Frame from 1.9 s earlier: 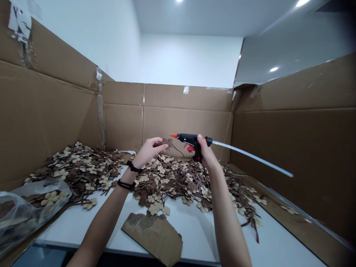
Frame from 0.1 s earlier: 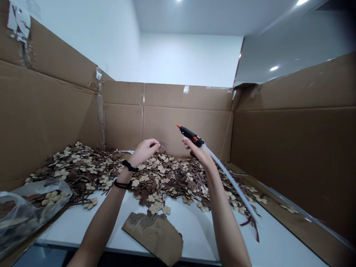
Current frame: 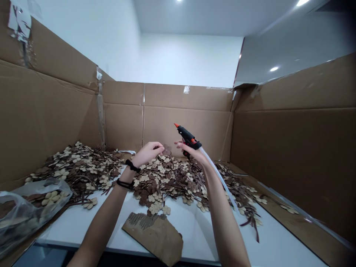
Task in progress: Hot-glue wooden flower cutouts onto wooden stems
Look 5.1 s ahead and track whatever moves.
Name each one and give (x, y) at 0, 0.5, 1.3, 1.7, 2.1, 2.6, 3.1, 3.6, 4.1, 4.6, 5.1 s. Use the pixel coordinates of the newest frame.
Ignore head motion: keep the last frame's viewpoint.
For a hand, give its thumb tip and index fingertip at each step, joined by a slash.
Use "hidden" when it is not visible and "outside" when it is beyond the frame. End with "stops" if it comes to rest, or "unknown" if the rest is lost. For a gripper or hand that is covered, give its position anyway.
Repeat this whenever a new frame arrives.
black and orange hot glue gun: (188, 137) (184, 140) (194, 134) (192, 134) (187, 136) (187, 137) (184, 137) (182, 138) (194, 134) (214, 131) (215, 131)
wooden flower with stem: (167, 150) (170, 152) (176, 142) (175, 141) (171, 141) (171, 143) (170, 145) (170, 143) hidden hidden hidden
small wooden flower cutout: hidden hidden (162, 143) (168, 141) (170, 140) (171, 142) (169, 143) (169, 142) hidden hidden hidden
left hand: (165, 148)/(163, 153) (168, 149)/(166, 155) (162, 140)/(162, 137) (165, 139)/(162, 141) (168, 140)/(166, 143) (170, 141)/(165, 143) (166, 139)/(167, 140) (170, 143)/(169, 146) (157, 151)/(153, 152) (125, 137)/(128, 137) (173, 170)/(170, 170)
right hand: (179, 143)/(178, 143) (175, 149)/(177, 148) (182, 140)/(185, 140) (180, 140)/(182, 139) (176, 141)/(179, 140) (176, 142)/(178, 141) (173, 144)/(177, 143) (172, 143)/(176, 142) (182, 139)/(185, 139) (201, 136)/(203, 136) (201, 135)/(203, 135)

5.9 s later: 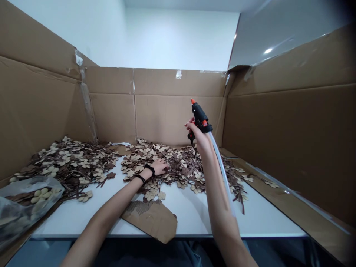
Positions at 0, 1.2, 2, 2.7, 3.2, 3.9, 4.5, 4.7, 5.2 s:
black and orange hot glue gun: (200, 117) (178, 131) (178, 132) (178, 132) (179, 125) (187, 121) (187, 121) (190, 119) (184, 120)
wooden flower with stem: hidden (158, 135) (158, 136) (157, 132) (165, 137) (169, 134) (169, 132) (170, 129) (166, 130)
small wooden flower cutout: hidden hidden hidden hidden hidden hidden (157, 148) (155, 129) (163, 129)
left hand: (166, 173)/(166, 171) (156, 126)/(159, 132) (157, 127)/(158, 134) (153, 127)/(154, 133) (162, 135)/(162, 141) (166, 153)/(164, 160) (158, 150)/(157, 155) (153, 131)/(152, 134) (162, 132)/(160, 135)
right hand: (187, 122)/(190, 123) (180, 126)/(179, 143) (179, 126)/(181, 141) (176, 128)/(181, 141) (168, 136)/(173, 133) (174, 130)/(180, 128) (175, 128)/(179, 128) (176, 126)/(181, 126) (171, 128)/(176, 126)

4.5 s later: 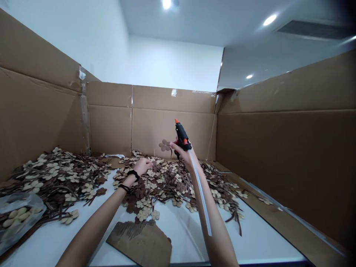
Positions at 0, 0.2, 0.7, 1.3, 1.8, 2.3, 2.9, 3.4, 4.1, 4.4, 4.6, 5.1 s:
black and orange hot glue gun: (182, 136) (185, 134) (179, 135) (176, 137) (174, 138) (173, 138) (168, 140) (182, 136) (183, 135) (186, 135) (185, 137) (173, 142)
wooden flower with stem: (165, 146) (166, 142) (162, 143) (162, 148) (161, 149) (160, 150) (157, 151) (123, 146) hidden hidden hidden hidden
small wooden flower cutout: (152, 161) (151, 142) (159, 143) (161, 147) (160, 148) (159, 149) (156, 149) hidden hidden hidden hidden hidden
left hand: (153, 163)/(152, 168) (149, 144)/(148, 147) (158, 146)/(156, 148) (160, 148)/(157, 150) (158, 149)/(153, 152) (157, 147)/(151, 146) (156, 151)/(155, 153) (124, 147)/(125, 146) (180, 190)/(184, 185) (190, 191)/(189, 183) (183, 177)/(181, 172) (144, 140)/(147, 139)
right hand: (170, 142)/(174, 142) (172, 140)/(176, 140) (167, 142)/(172, 140) (166, 145)/(169, 142) (164, 144)/(167, 143) (162, 146)/(166, 144) (159, 150)/(163, 145) (170, 144)/(174, 140) (172, 141)/(176, 139) (175, 140)/(177, 138) (173, 141)/(175, 139) (171, 142)/(169, 150)

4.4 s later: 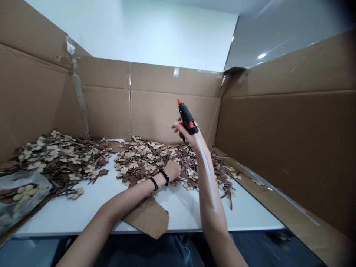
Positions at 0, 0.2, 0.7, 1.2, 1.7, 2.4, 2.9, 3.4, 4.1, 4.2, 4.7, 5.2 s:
black and orange hot glue gun: (187, 118) (187, 120) (174, 125) (172, 127) (173, 127) (174, 127) (173, 126) (177, 121) (179, 121) (178, 121) (182, 119) (184, 119)
wooden flower with stem: hidden hidden (143, 128) (149, 124) (149, 124) (150, 126) (150, 125) (155, 128) (162, 132) (161, 131) (164, 128) (165, 127)
small wooden flower cutout: hidden hidden hidden hidden hidden hidden hidden hidden hidden hidden (153, 136) (162, 126)
left hand: (188, 173)/(187, 166) (182, 161)/(181, 156) (143, 124)/(147, 122) (149, 124)/(151, 126) (149, 123)/(153, 127) (149, 121)/(153, 126) (149, 122)/(151, 126) (152, 126)/(155, 128) (158, 146)/(157, 148) unknown
right hand: (176, 123)/(178, 121) (174, 124)/(176, 122) (171, 125)/(169, 133) (173, 124)/(169, 137) (176, 121)/(171, 136) (177, 121)/(174, 136) (171, 122)/(175, 137) (165, 128)/(167, 126) (168, 130)/(171, 128) (167, 130)/(171, 128) (170, 126)/(174, 125) (171, 125)/(175, 125)

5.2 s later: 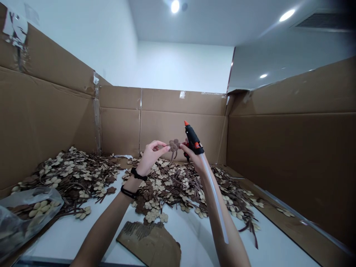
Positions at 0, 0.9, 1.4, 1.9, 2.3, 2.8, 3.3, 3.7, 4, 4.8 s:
black and orange hot glue gun: (193, 139) (188, 141) (184, 142) (183, 142) (181, 143) (192, 139) (193, 138) (195, 138) (194, 139) (184, 146)
wooden flower with stem: (175, 146) (172, 151) (170, 151) (169, 150) (168, 152) (132, 147) hidden hidden hidden hidden
wooden flower with stem: hidden hidden hidden hidden hidden hidden hidden hidden (169, 184) (166, 145)
left hand: (170, 147)/(168, 148) (171, 150)/(165, 152) (169, 150)/(163, 150) (169, 149)/(166, 146) (169, 151)/(165, 143) (131, 146)/(130, 142) (157, 176)/(160, 176) (163, 197)/(164, 196) (166, 184)/(162, 188) (164, 144)/(163, 144)
right hand: (181, 144)/(183, 144) (177, 147)/(180, 148) (172, 150)/(177, 149) (172, 150)/(177, 148) (171, 153)/(172, 144) (180, 145)/(184, 144) (181, 143)/(184, 145) (183, 143)/(186, 144) (183, 143)/(186, 144) (175, 151)/(177, 149)

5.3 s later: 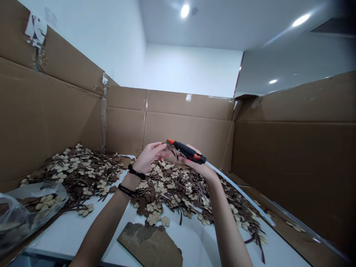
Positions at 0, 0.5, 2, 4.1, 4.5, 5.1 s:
black and orange hot glue gun: (187, 151) (186, 153) (184, 157) (194, 143) (195, 144) (192, 144)
wooden flower with stem: (169, 148) (165, 146) (164, 149) (179, 151) (180, 151) (177, 148)
left hand: (169, 145)/(170, 147) (166, 141)/(170, 146) (164, 141)/(164, 151) unknown
right hand: (179, 157)/(182, 156) (179, 161)/(182, 160) (185, 164)/(187, 164) (186, 149)/(186, 148) (186, 148)/(186, 148) (184, 146)/(184, 149)

